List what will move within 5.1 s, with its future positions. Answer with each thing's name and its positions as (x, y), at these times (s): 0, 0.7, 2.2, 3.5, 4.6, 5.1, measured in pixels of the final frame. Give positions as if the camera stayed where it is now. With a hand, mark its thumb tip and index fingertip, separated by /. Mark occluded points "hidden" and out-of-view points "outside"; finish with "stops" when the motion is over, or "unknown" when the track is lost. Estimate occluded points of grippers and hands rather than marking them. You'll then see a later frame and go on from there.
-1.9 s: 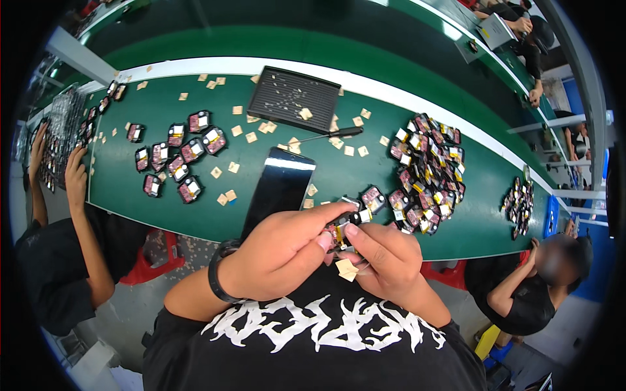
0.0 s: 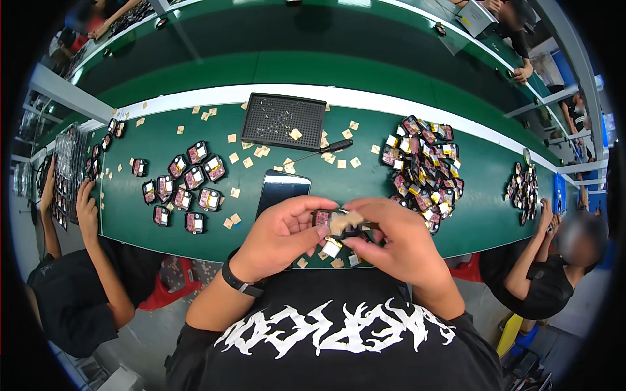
metal tweezers with paper squares stuck on: (360, 226) (359, 241) (378, 250) (374, 226) (358, 220) (368, 228)
black casing with pink circuit board and battery: (331, 222) (325, 218) (324, 226) (334, 239) (325, 229) (325, 234)
left hand: (325, 232)/(335, 208) (314, 225)/(314, 209) (321, 239)/(319, 222) (326, 255)/(332, 233) (327, 238)/(329, 218) (325, 244)/(328, 221)
right hand: (353, 241)/(349, 217) (340, 240)/(349, 235) (347, 244)/(351, 235) (343, 241)/(348, 235) (337, 228)/(330, 228) (336, 237)/(334, 238)

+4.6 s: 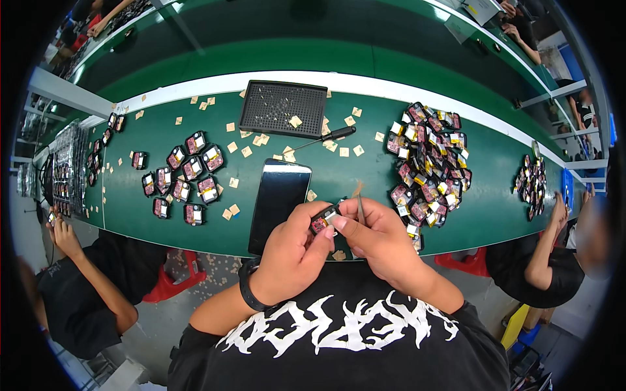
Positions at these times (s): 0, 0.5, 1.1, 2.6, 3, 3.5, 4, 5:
metal tweezers with paper squares stuck on: (361, 211) (371, 220) (373, 231) (348, 247) (358, 236) (358, 225) (359, 240) (387, 208)
black casing with pink circuit board and battery: (326, 221) (327, 226) (182, 184) (177, 171) stops
black casing with pink circuit board and battery: (344, 207) (344, 207) (344, 207) (303, 204) (314, 207) (311, 205) (314, 207) (318, 218)
left hand: (328, 230)/(330, 209) (326, 236)/(329, 212) (184, 187)/(181, 182) (293, 208)/(294, 194) (305, 221)/(301, 209) (302, 208)/(307, 186) (311, 215)/(317, 188) (318, 233)/(327, 205)
right hand: (338, 220)/(332, 220) (337, 229)/(336, 230) (362, 238)/(366, 214) (334, 237)/(330, 233) (333, 226)/(347, 224) (342, 238)/(352, 213) (336, 231)/(341, 217) (338, 223)/(343, 219)

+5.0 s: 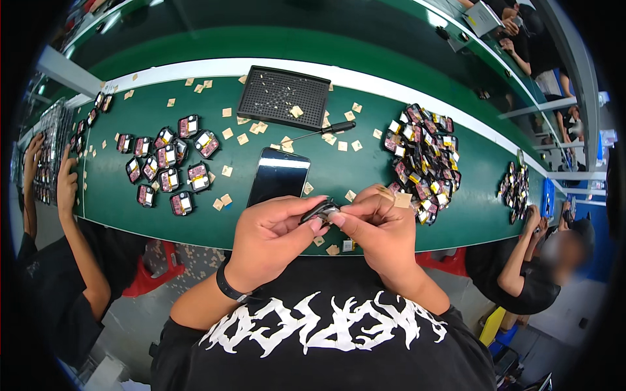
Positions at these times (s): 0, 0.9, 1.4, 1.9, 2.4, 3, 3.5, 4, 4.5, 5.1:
metal tweezers with paper squares stuck on: (386, 203) (360, 212) (360, 214) (358, 217) (353, 217) (352, 218) (375, 231) (362, 241) (367, 244) (341, 224)
black casing with pink circuit board and battery: (319, 211) (316, 218) (318, 225) (317, 228) (314, 237) (314, 241) (173, 164) (181, 164) (191, 163) (191, 163)
black casing with pink circuit board and battery: hidden hidden hidden hidden hidden hidden (358, 232) (359, 234) (350, 236) (293, 172)
left hand: (317, 226)/(326, 198) (312, 228)/(322, 200) (309, 239)/(321, 201) (313, 239)/(322, 210) (297, 244)/(316, 215) (297, 251)/(315, 217) (175, 171)/(171, 156) (208, 160)/(192, 144) (327, 239)/(335, 207) (288, 175)/(294, 161)
right hand: (338, 216)/(341, 213) (326, 218)/(331, 215) (332, 225)/(333, 207) (330, 228)/(333, 231) (326, 239)/(335, 240) (327, 244)/(332, 238) (367, 240)/(373, 217) (360, 247)/(359, 223) (358, 250)/(348, 220) (339, 215)/(336, 211)

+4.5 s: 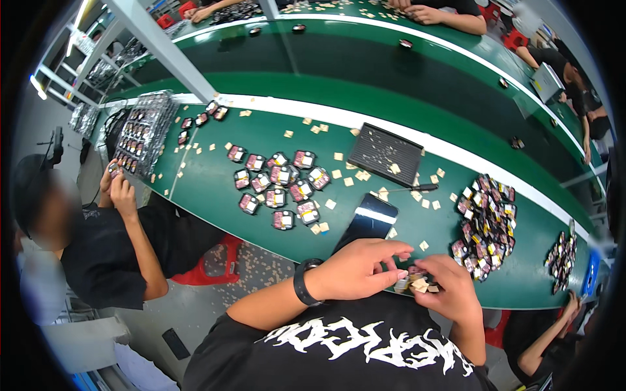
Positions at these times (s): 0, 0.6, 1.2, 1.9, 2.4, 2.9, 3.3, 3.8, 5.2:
metal tweezers with paper squares stuck on: (426, 285) (411, 264) (419, 258) (420, 245) (428, 243) (418, 247) (417, 255) (433, 247) (456, 303)
black casing with pink circuit board and battery: (415, 277) (384, 215) (394, 230) (392, 231) (392, 236) (395, 237) (398, 239) (396, 250) (383, 249)
left hand: (398, 274)/(409, 249) (379, 217)/(386, 207) (387, 238)/(395, 219) (389, 238)/(393, 217) (391, 243)/(397, 224) (392, 244)/(401, 229) (392, 249)/(403, 233) (392, 257)/(405, 240) (378, 253)/(393, 235)
right hand: (417, 291)/(417, 262) (412, 256)/(409, 253) (405, 250)/(411, 249) (397, 260)/(406, 244) (407, 250)/(409, 244) (401, 253)/(405, 248) (406, 252)/(408, 248) (404, 251)/(415, 242) (444, 310)/(453, 291)

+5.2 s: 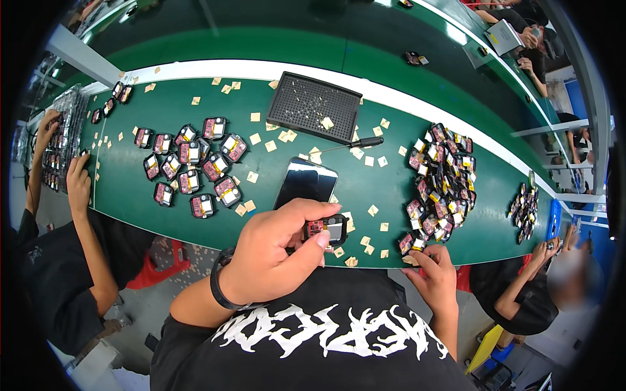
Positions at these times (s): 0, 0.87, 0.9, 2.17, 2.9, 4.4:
metal tweezers with paper squares stuck on: (419, 266) (418, 260) (419, 261) (407, 252) (393, 253) (408, 209)
black casing with pink circuit board and battery: (326, 230) (267, 214) (259, 211) (219, 133) stops
black casing with pink circuit board and battery: (409, 243) (408, 242) (408, 241) (388, 216) (360, 205) (356, 209)
left hand: (320, 236)/(336, 211) (278, 217)/(274, 201) (269, 212)/(265, 197) (396, 228)/(402, 199) (358, 219)/(372, 192) (356, 216)/(365, 210)
right hand: (406, 274)/(414, 254) (408, 267)/(416, 252) (410, 266)/(417, 252) (409, 250)/(418, 238) (380, 231)/(384, 230) (374, 223)/(379, 213)

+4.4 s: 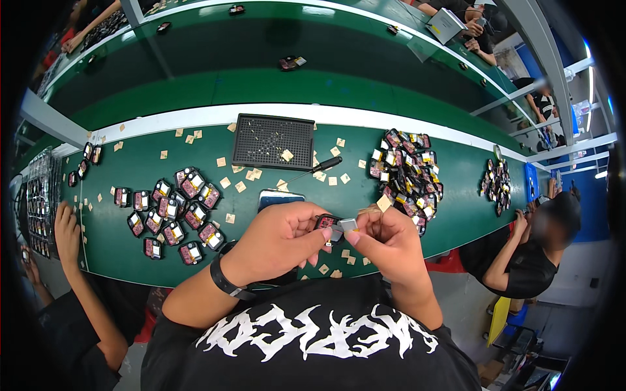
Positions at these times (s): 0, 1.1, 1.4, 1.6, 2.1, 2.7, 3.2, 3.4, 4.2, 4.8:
metal tweezers with paper squares stuck on: (377, 217) (371, 230) (383, 220) (375, 212) (369, 206) (367, 236) (355, 286) (352, 301) (335, 236) (378, 239)
black casing with pink circuit board and battery: (330, 228) (327, 219) (329, 222) (330, 223) (329, 222) (324, 226) (334, 248) (337, 260) (202, 213) hidden
left hand: (331, 234)/(338, 227) (326, 229)/(328, 224) (328, 236)/(330, 227) (329, 237)/(332, 228) (330, 232)/(333, 221) (327, 233)/(334, 227) (318, 259)/(346, 234) (317, 272)/(347, 241) (204, 225)/(203, 206) (188, 132)/(173, 97)
right hand: (348, 237)/(351, 227) (339, 229)/(338, 223) (340, 224)/(345, 218) (341, 221)/(343, 214) (339, 219)/(340, 213) (347, 241)/(346, 225) (351, 260)/(344, 245) (346, 268)/(342, 256) (325, 245)/(324, 228) (366, 243)/(370, 233)

